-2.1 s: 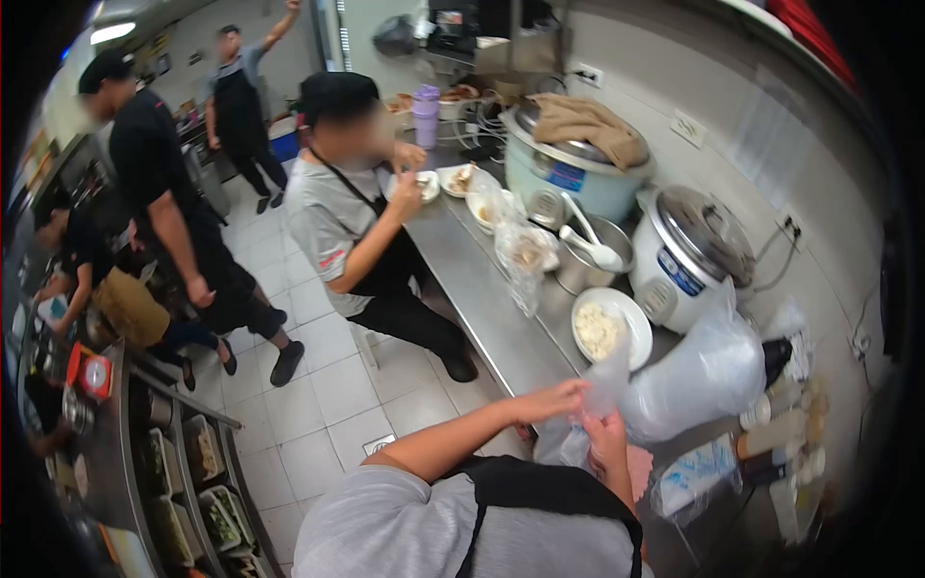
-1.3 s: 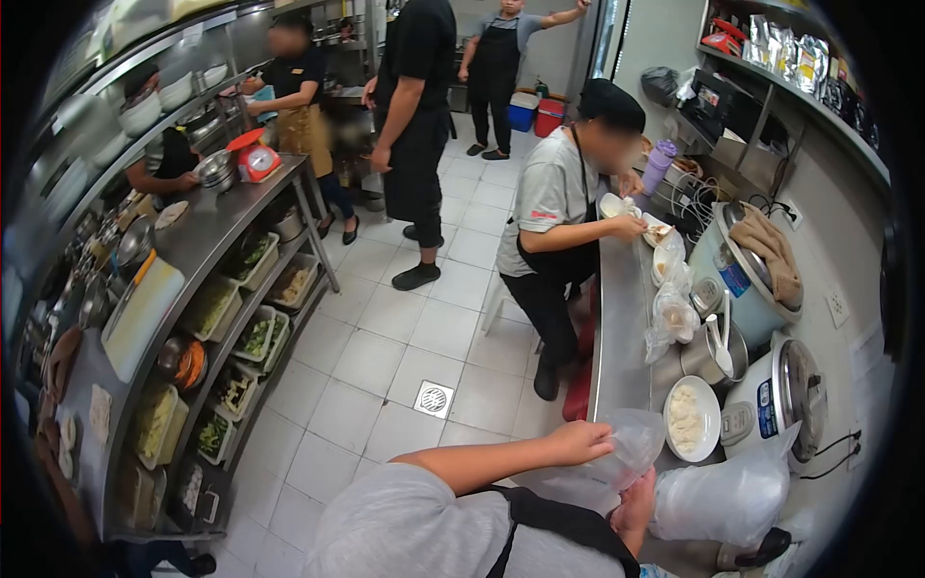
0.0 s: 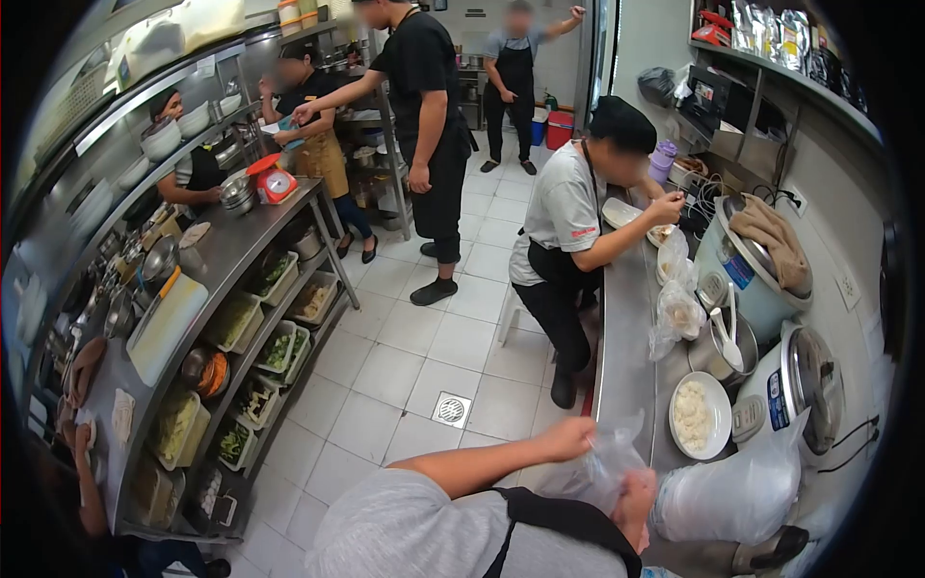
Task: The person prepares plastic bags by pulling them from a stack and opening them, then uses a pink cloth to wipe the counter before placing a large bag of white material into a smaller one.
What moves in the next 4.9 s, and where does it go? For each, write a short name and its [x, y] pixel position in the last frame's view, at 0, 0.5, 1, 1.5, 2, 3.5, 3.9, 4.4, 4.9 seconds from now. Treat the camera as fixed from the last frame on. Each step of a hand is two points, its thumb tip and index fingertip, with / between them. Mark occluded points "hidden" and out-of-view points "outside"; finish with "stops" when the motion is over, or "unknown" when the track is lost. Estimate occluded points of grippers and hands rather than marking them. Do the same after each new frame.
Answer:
clear plastic bag: [600, 465] [606, 419] [597, 443] [580, 462] [602, 457] [751, 475] [748, 468] [754, 453] [666, 364]
left hand: [594, 440]/[586, 435] [560, 388]/[548, 391] [574, 417]/[563, 424] [594, 413]/[590, 419] [613, 516]/[625, 491] [767, 452]/[768, 465] [754, 456]/[754, 466] [534, 204]/[516, 197] [323, 115]/[318, 120]
right hand: [631, 474]/[633, 478] [660, 450]/[647, 454] [634, 455]/[664, 442] [578, 496]/[583, 481] [590, 507]/[588, 500] [786, 508]/[778, 512] [774, 506]/[770, 497] [780, 517]/[779, 505] [636, 413]/[650, 396]

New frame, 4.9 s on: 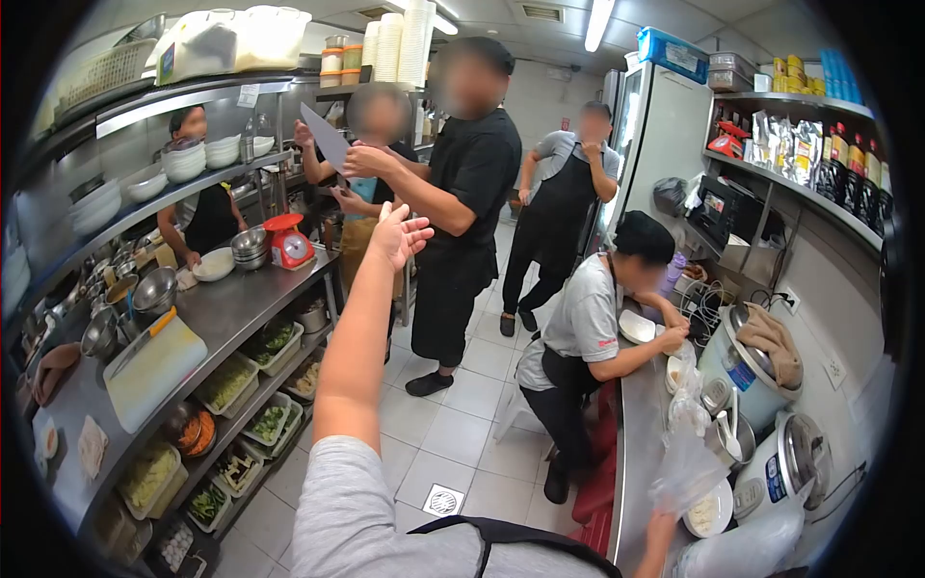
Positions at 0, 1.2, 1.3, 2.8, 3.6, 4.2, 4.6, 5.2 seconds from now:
clear plastic bag: [687, 465] [665, 476] stops
left hand: [404, 206]/[388, 206] [458, 258]/[438, 238] [450, 294]/[436, 280] [449, 250]/[429, 233] [446, 453]/[446, 456] [380, 508]/[371, 512] [390, 493]/[381, 499] [383, 506]/[371, 511]
right hand: [659, 508]/[672, 493] [617, 528]/[639, 514] [618, 526]/[640, 512] [615, 527]/[639, 513] [617, 527]/[640, 513] [619, 527]/[640, 513] [614, 517]/[635, 515] [614, 521]/[640, 516]

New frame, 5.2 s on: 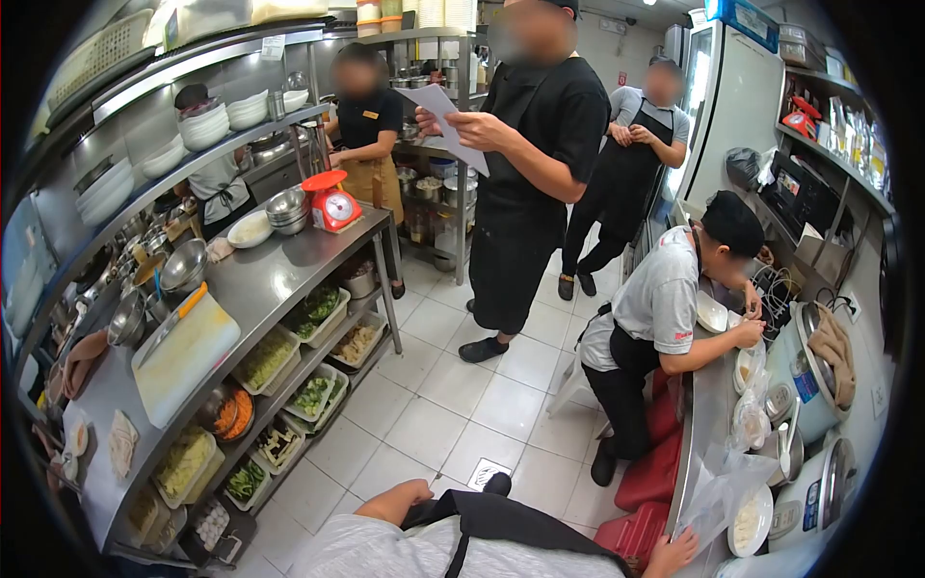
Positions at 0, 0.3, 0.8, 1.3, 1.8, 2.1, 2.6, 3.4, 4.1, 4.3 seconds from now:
left hand: [432, 497]/[419, 502] [449, 489]/[438, 486] [766, 237]/[760, 170] [586, 367]/[587, 343] [493, 504]/[487, 503] [479, 507]/[475, 506] [418, 500]/[415, 500] [421, 503]/[421, 502] stops

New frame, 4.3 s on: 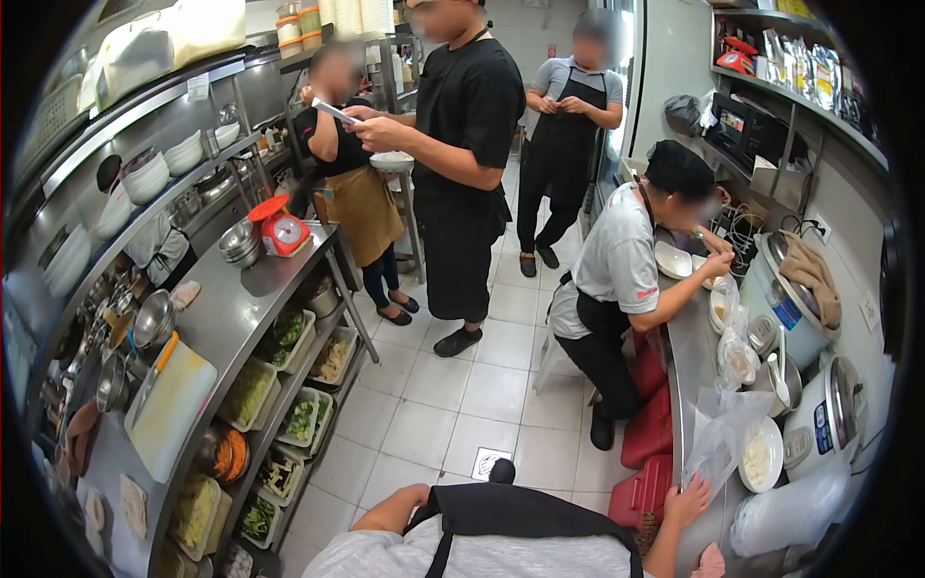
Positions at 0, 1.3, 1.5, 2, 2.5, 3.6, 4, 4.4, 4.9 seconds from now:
clear plastic bag: [726, 433] [723, 433] [724, 432] [725, 432] [725, 434] [660, 472] [683, 563] [716, 559] hidden
left hand: [432, 506]/[430, 504] [430, 501]/[432, 501] [432, 499]/[433, 499] [436, 497]/[436, 497] [435, 502]/[434, 502] [685, 533]/[695, 519] [677, 565]/[666, 561] [740, 513]/[729, 539] unknown
right hand: [679, 491]/[702, 473] [678, 491]/[702, 474] [679, 491]/[703, 474] [679, 491]/[702, 475] [678, 491]/[701, 475] [645, 525]/[643, 514] [726, 554]/[724, 549] [742, 574]/[734, 574] unknown

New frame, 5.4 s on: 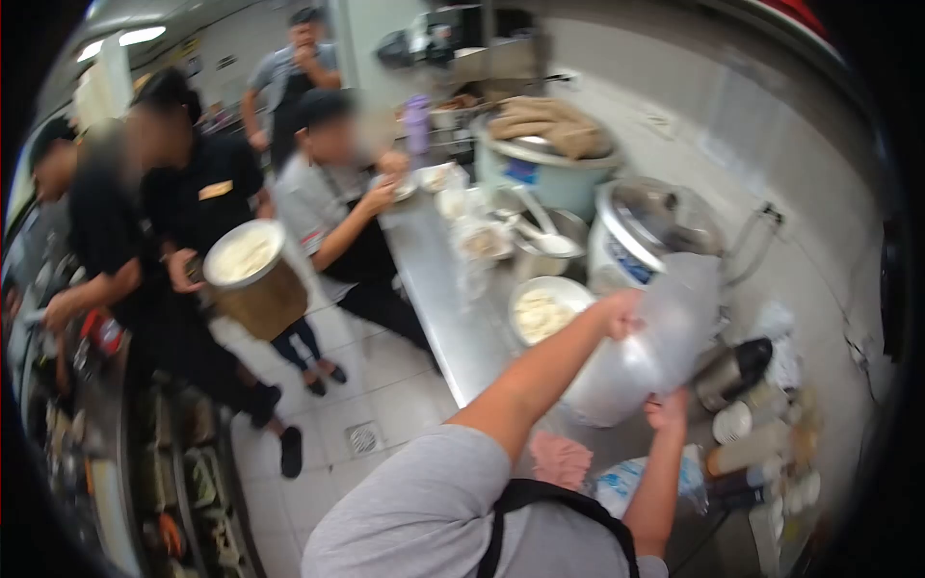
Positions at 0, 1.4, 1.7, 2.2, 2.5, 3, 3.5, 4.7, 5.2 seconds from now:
clear plastic bag: [653, 340] [630, 373] [631, 374] [614, 376] [612, 379] [608, 377] [612, 382] [631, 377] [631, 377]
large plastic-wrapped white stack: [636, 361] [623, 381] [624, 380] [610, 384] [609, 384] [605, 382] [609, 386] [625, 383] [625, 383]
left hand: [644, 310]/[641, 313] [582, 381]/[583, 379] [584, 380]/[583, 379] [580, 377]/[584, 380] [568, 383]/[579, 384] [564, 371]/[574, 375] [571, 377]/[564, 384] [555, 417]/[551, 422] [552, 427]/[547, 428]
right hand: [667, 374]/[661, 374] [636, 405]/[630, 405] [648, 401]/[646, 397] [640, 342]/[652, 337] [645, 333]/[656, 339] [651, 339]/[662, 352] [653, 345]/[666, 358] [590, 505]/[598, 500] [607, 494]/[619, 489]

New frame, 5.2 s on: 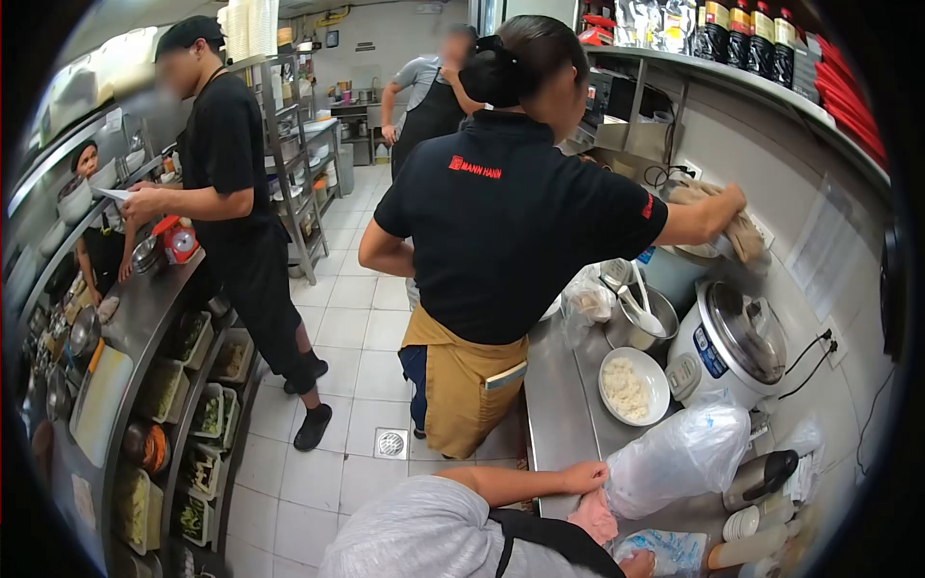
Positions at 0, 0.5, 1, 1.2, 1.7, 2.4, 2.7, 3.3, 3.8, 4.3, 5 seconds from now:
clear plastic bag: hidden hidden [621, 550] [619, 545] [624, 512] [620, 513] [618, 510] [625, 508] [609, 459] [621, 465] [643, 451]
left hand: [606, 479]/[600, 480] [603, 481]/[600, 482] [611, 558]/[636, 538] [612, 548]/[624, 537] [646, 487]/[654, 472] [635, 503]/[645, 497] [627, 499]/[638, 492] [621, 475]/[629, 473] [607, 429]/[620, 440] [618, 447]/[628, 453] [625, 503]/[631, 490]
right hand: [625, 555]/[636, 553] [635, 556]/[643, 560] [616, 547]/[622, 542] [616, 547]/[621, 538] [649, 525]/[658, 516] [637, 519]/[637, 501] [646, 513]/[639, 509] [678, 512]/[672, 503] [599, 527]/[628, 504] [626, 510]/[634, 501] [622, 513]/[633, 492]

